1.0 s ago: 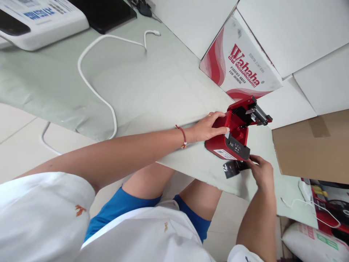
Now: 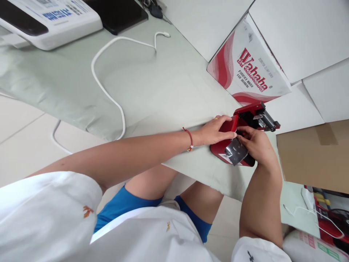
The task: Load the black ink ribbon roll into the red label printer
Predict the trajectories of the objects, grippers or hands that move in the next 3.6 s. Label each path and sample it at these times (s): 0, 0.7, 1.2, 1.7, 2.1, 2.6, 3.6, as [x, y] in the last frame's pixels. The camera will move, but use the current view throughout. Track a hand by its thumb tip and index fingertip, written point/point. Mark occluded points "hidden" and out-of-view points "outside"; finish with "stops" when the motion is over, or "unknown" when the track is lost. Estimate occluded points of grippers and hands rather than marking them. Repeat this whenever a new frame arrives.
wide black ink ribbon roll: [239, 144] [235, 146] [237, 149] [241, 152] [243, 154] [245, 157] hidden
left hand: [236, 135]/[233, 122] [236, 135]/[233, 122] [240, 147]/[239, 129] [229, 160]/[243, 160] [230, 161]/[242, 159] [241, 144]/[251, 132] [233, 139]/[236, 115]
right hand: [235, 135]/[233, 131] [240, 151]/[238, 140] [239, 164]/[238, 156] [258, 146]/[260, 133] [279, 140]/[274, 131] [255, 156]/[250, 145] [236, 165]/[234, 156]

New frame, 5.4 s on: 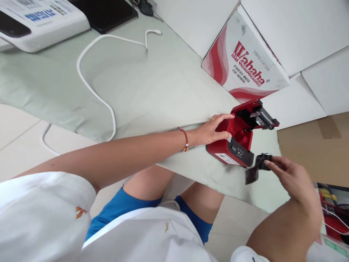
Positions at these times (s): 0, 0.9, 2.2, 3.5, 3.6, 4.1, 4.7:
wide black ink ribbon roll: [263, 162] [237, 175] stops
narrow black ink ribbon roll: hidden hidden [236, 134] [238, 138] [237, 138] [235, 143] [235, 145]
left hand: [230, 137]/[234, 118] [230, 138]/[235, 119] [229, 137]/[235, 119] [229, 137]/[235, 119] [229, 137]/[235, 119] [229, 137]/[235, 120] [232, 152]/[243, 135]
right hand: [263, 160]/[263, 161] [240, 153]/[240, 145] [236, 136]/[233, 132] [231, 138]/[228, 136] [231, 137]/[227, 137] [230, 154]/[231, 138] [239, 162]/[235, 154]

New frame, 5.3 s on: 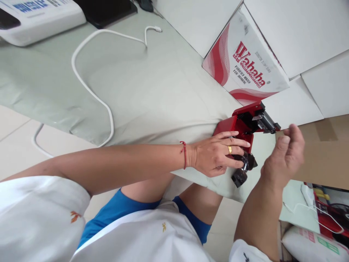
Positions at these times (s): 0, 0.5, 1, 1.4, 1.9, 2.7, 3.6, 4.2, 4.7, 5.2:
narrow black ink ribbon roll: [244, 156] [245, 157] [243, 156] hidden hidden [238, 150] [236, 145] [237, 136] [255, 139] [258, 155]
left hand: [225, 165]/[239, 169] [225, 162]/[240, 166] [227, 163]/[242, 164] [235, 147]/[245, 136] [233, 146]/[244, 137] [229, 138]/[235, 118] [227, 139]/[235, 117] [229, 139]/[235, 118] [232, 138]/[234, 117] [232, 138]/[235, 118]
right hand: [282, 138]/[289, 125] [294, 135]/[284, 128] [258, 153]/[252, 141] [257, 155]/[249, 143] [253, 156]/[248, 145] [238, 168]/[236, 160] [241, 166]/[239, 159] [233, 137]/[228, 131] [253, 141]/[254, 136] [239, 151]/[239, 148]

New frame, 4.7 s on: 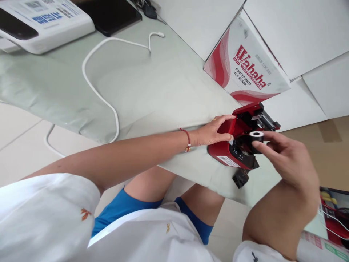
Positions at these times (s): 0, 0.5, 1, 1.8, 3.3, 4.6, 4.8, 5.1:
wide black ink ribbon roll: [240, 178] [240, 178] [242, 177] [246, 145] [240, 147] [241, 155] stops
narrow black ink ribbon roll: [256, 140] [260, 156] [255, 150] hidden hidden hidden hidden hidden
left hand: [233, 139]/[236, 119] [233, 139]/[237, 120] [233, 139]/[237, 120] [233, 139]/[236, 120] [233, 139]/[237, 120] [232, 163]/[242, 161] stops
right hand: [254, 142]/[256, 137] [241, 152]/[241, 149] [246, 162]/[251, 158] [247, 144]/[248, 136] [239, 134]/[234, 133] [281, 134]/[284, 125] [291, 132]/[286, 124] [289, 140]/[268, 136]

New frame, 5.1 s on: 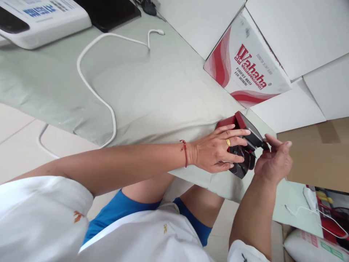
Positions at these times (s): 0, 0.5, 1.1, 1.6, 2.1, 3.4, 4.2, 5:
wide black ink ribbon roll: [241, 158] [241, 161] [243, 160] [243, 160] [240, 156] [238, 152] [240, 149] [240, 146]
left hand: [230, 165]/[240, 163] [227, 161]/[241, 160] [238, 147]/[240, 141] [235, 148]/[242, 134] [231, 137]/[233, 121] [230, 141]/[239, 120] [231, 139]/[237, 122] [231, 140]/[238, 124]
right hand: [288, 141]/[267, 137] [256, 153]/[250, 146] [257, 150]/[247, 147] [248, 160]/[246, 149] [240, 167]/[242, 156] [246, 167]/[243, 161] [237, 141]/[231, 136] [238, 141]/[237, 135]

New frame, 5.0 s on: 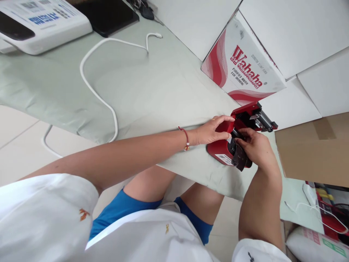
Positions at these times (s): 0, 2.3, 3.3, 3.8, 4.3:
right hand: [237, 139]/[236, 133] [248, 150]/[248, 144] unknown

